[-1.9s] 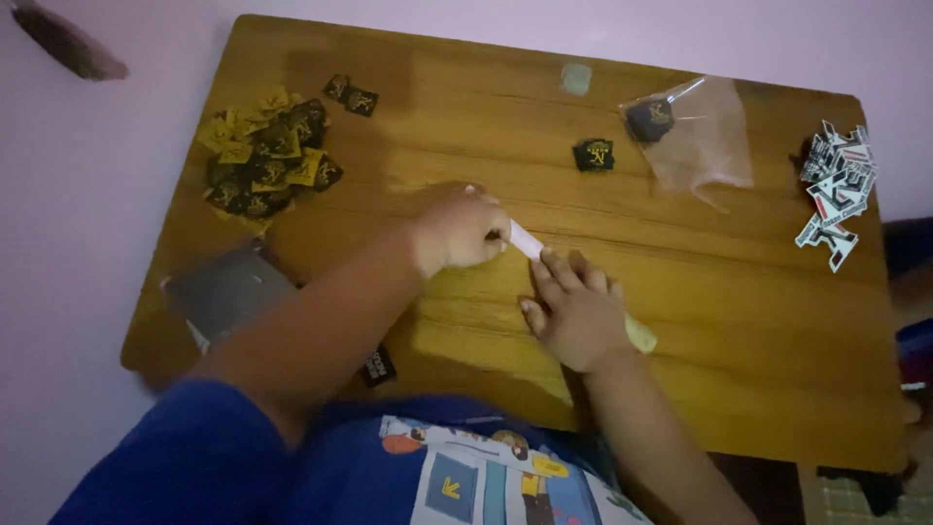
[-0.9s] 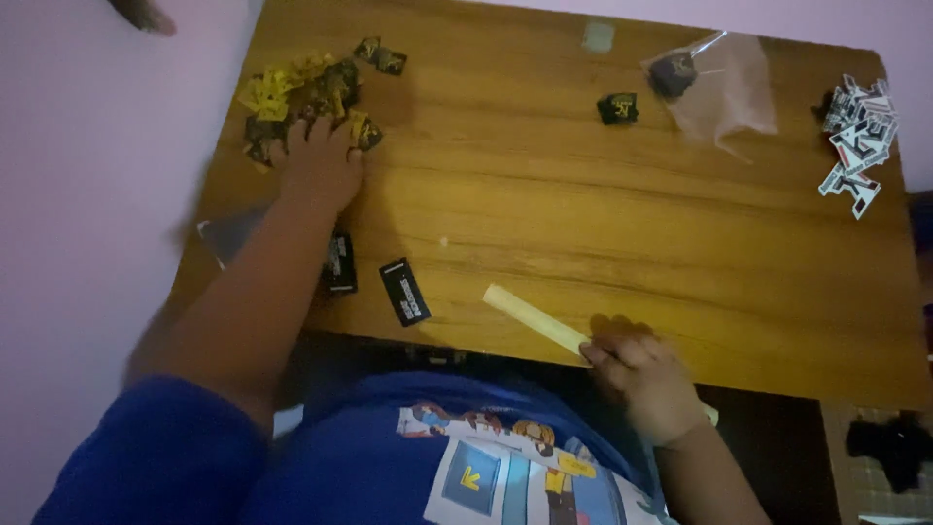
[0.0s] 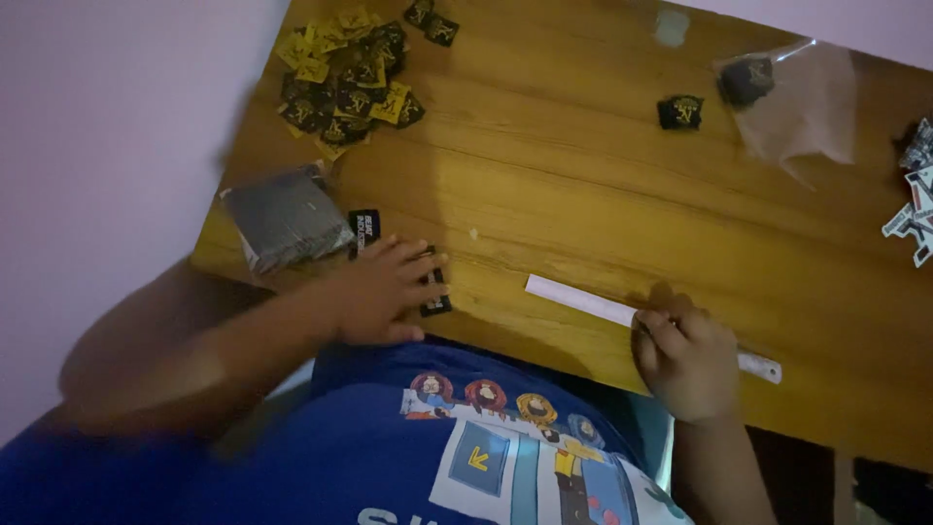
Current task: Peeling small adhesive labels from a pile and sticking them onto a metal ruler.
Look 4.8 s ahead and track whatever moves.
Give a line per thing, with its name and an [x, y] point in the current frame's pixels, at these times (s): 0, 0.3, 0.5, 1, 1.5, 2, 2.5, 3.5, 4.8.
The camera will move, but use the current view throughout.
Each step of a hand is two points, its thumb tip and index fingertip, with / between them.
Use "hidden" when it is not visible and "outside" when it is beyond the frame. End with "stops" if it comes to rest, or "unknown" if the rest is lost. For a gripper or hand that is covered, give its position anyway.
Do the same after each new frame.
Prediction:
metal ruler: [652, 327] [655, 323] [657, 317] [659, 300] [673, 273] [709, 182] [710, 163] [693, 161] [693, 161]
small black and yellow square label: hidden hidden hidden hidden hidden [521, 59] [572, 109] [583, 140] [589, 141]
black rectangular tag with white text: [432, 283] [394, 222] [384, 213] [371, 198] stops
left hand: [431, 336]/[443, 290] [418, 272]/[406, 213] [412, 228]/[391, 191] [363, 115]/[359, 110] [344, 74]/[342, 105] [515, 67]/[521, 62] [578, 113]/[573, 89] [583, 129]/[589, 129] [592, 146]/[601, 129]
right hand: [644, 320]/[633, 311] [644, 320]/[641, 310] [644, 315]/[643, 297] [639, 311]/[646, 279] [641, 280]/[663, 282] [678, 196]/[698, 171] [683, 170]/[703, 145] [671, 168]/[691, 142] [671, 169]/[687, 142]

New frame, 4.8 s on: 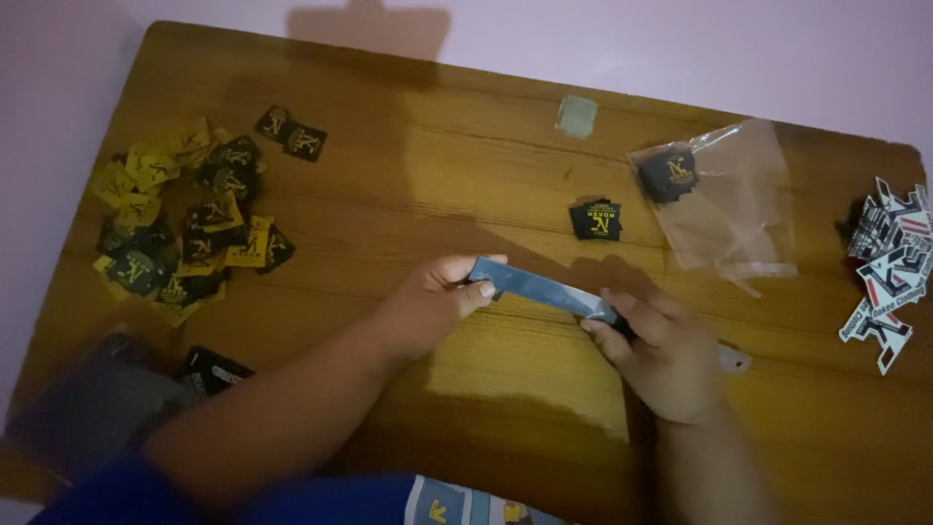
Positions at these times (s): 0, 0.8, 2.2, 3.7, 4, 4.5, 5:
metal ruler: [611, 312] [612, 313] [612, 312] [613, 311] [613, 312] [618, 313] [629, 301]
small black and yellow square label: [488, 281] [476, 275] [477, 276] [488, 285] [484, 286] [502, 263] [490, 321]
left hand: [492, 290]/[502, 264] [471, 264]/[465, 257] [473, 271]/[473, 249] [473, 268]/[473, 255] [470, 268]/[472, 257] [469, 270]/[458, 250] [493, 322]/[492, 278]
right hand: [587, 318]/[601, 291] [591, 313]/[608, 285] [588, 318]/[601, 287] [588, 318]/[604, 291] [589, 315]/[604, 289] [592, 315]/[609, 291] [607, 308]/[628, 279]

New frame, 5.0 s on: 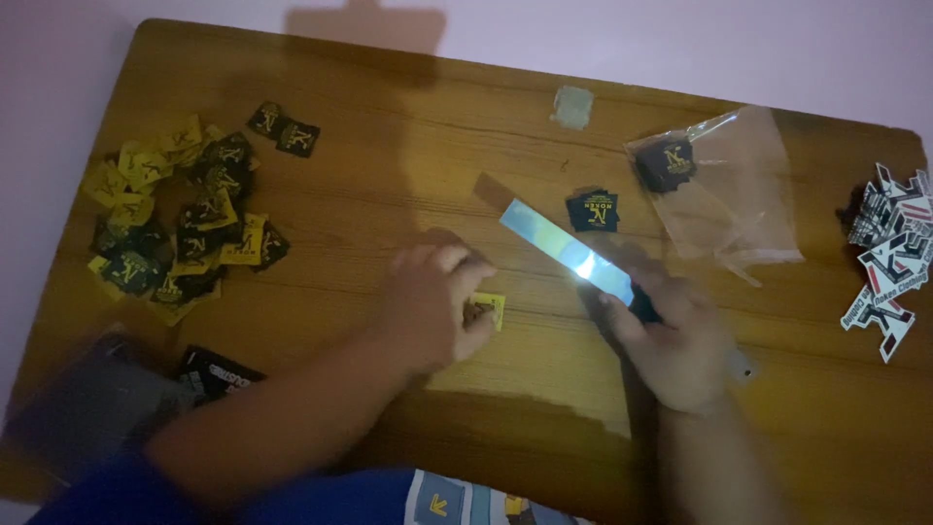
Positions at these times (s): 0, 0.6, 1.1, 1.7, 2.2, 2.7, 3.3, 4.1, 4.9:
metal ruler: [627, 289] [619, 301] stops
small black and yellow square label: [487, 312] [464, 255] [458, 254] [472, 268] [488, 275] [489, 275] [477, 269] [487, 272] [477, 275]
left hand: [490, 313]/[489, 269] [464, 265]/[464, 254] [463, 267]/[448, 229] [461, 256]/[473, 260] [459, 263]/[481, 265] [471, 268]/[483, 261] [465, 267]/[469, 254] [470, 266]/[480, 246] [470, 263]/[472, 247]
right hand: [605, 296]/[625, 267] [594, 310]/[616, 281] [591, 310]/[609, 281] [594, 306]/[611, 279] [599, 308]/[617, 279] [600, 310]/[617, 280] [591, 306]/[609, 279] [600, 306]/[617, 278] [597, 306]/[617, 278]

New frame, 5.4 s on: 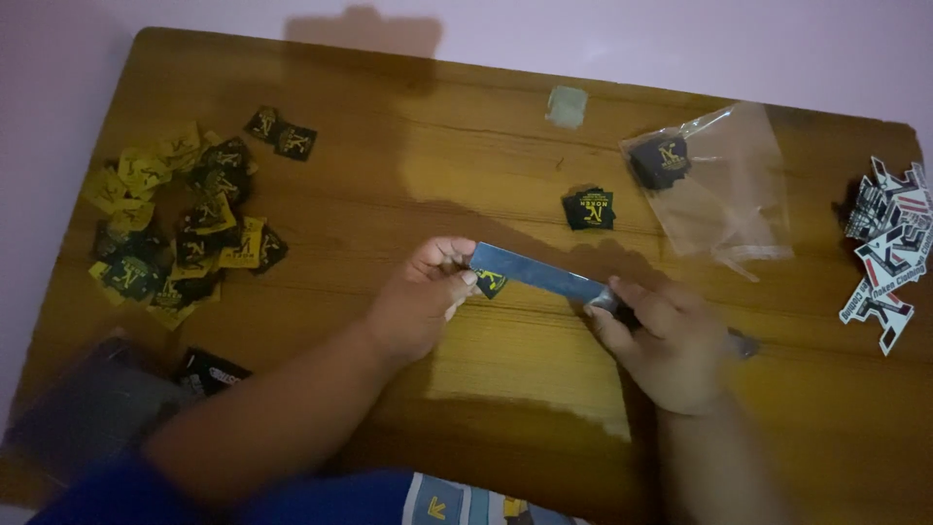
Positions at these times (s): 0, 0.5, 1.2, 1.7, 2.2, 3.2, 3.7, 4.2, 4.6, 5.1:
metal ruler: [614, 299] [613, 299] [609, 299] [610, 300] [613, 298] [609, 303] [620, 327] stops
small black and yellow square label: [488, 279] [479, 269] [478, 273] [473, 270] [486, 268] [478, 277] [514, 342] [538, 361] [538, 349] [540, 342]
left hand: [476, 283]/[473, 254] [473, 270]/[476, 238] [469, 273]/[471, 240] [464, 271]/[460, 248] [464, 271]/[461, 251] [464, 273]/[467, 259] [520, 345]/[519, 348] [530, 356]/[524, 359] [521, 344]/[516, 353] [530, 365]/[530, 340]
right hand: [595, 304]/[615, 278] [589, 306]/[606, 275] [588, 304]/[604, 278] [593, 306]/[607, 280] [594, 301]/[611, 273] [581, 309]/[599, 279] [552, 361]/[563, 313] [533, 359]/[536, 358] [550, 348]/[552, 350] [541, 354]/[550, 359]

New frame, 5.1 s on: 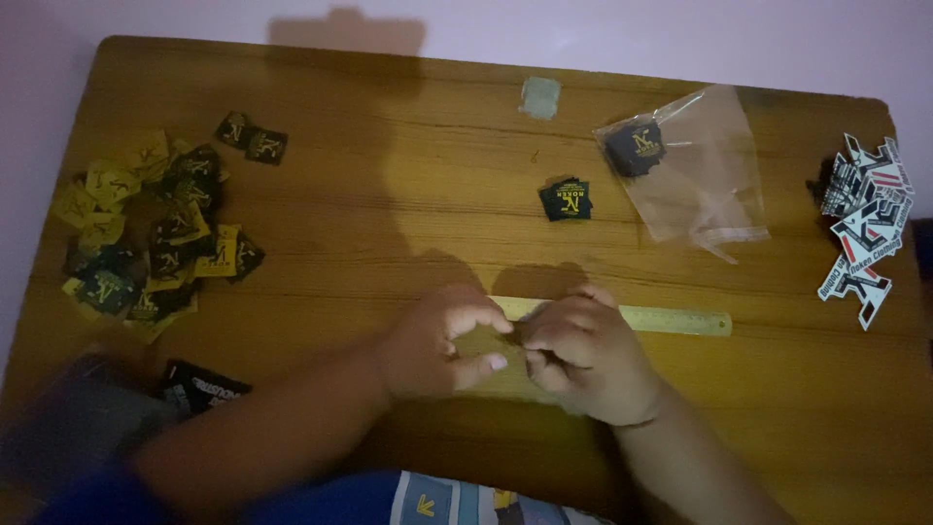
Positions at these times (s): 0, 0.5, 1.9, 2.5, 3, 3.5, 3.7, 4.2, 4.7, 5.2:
small black and yellow square label: [515, 335] [505, 350] [504, 349] [501, 320] [500, 323] [584, 224] [587, 210] [575, 194] [569, 198] [569, 202]
left hand: [506, 358]/[506, 334] [496, 341]/[500, 333] [504, 365]/[501, 349] [487, 314]/[485, 296] [494, 321]/[491, 288] [498, 353]/[504, 331] [488, 329]/[479, 296] [485, 324]/[467, 245] [496, 326]/[471, 255] [502, 333]/[465, 242]
right hand: [516, 347]/[526, 351] [505, 363]/[514, 341] [513, 354]/[514, 363] [517, 349]/[530, 333] [512, 357]/[508, 329] [585, 280]/[597, 236] [581, 280]/[599, 224] [562, 259]/[585, 202] [552, 259]/[570, 207] [547, 287]/[548, 258]

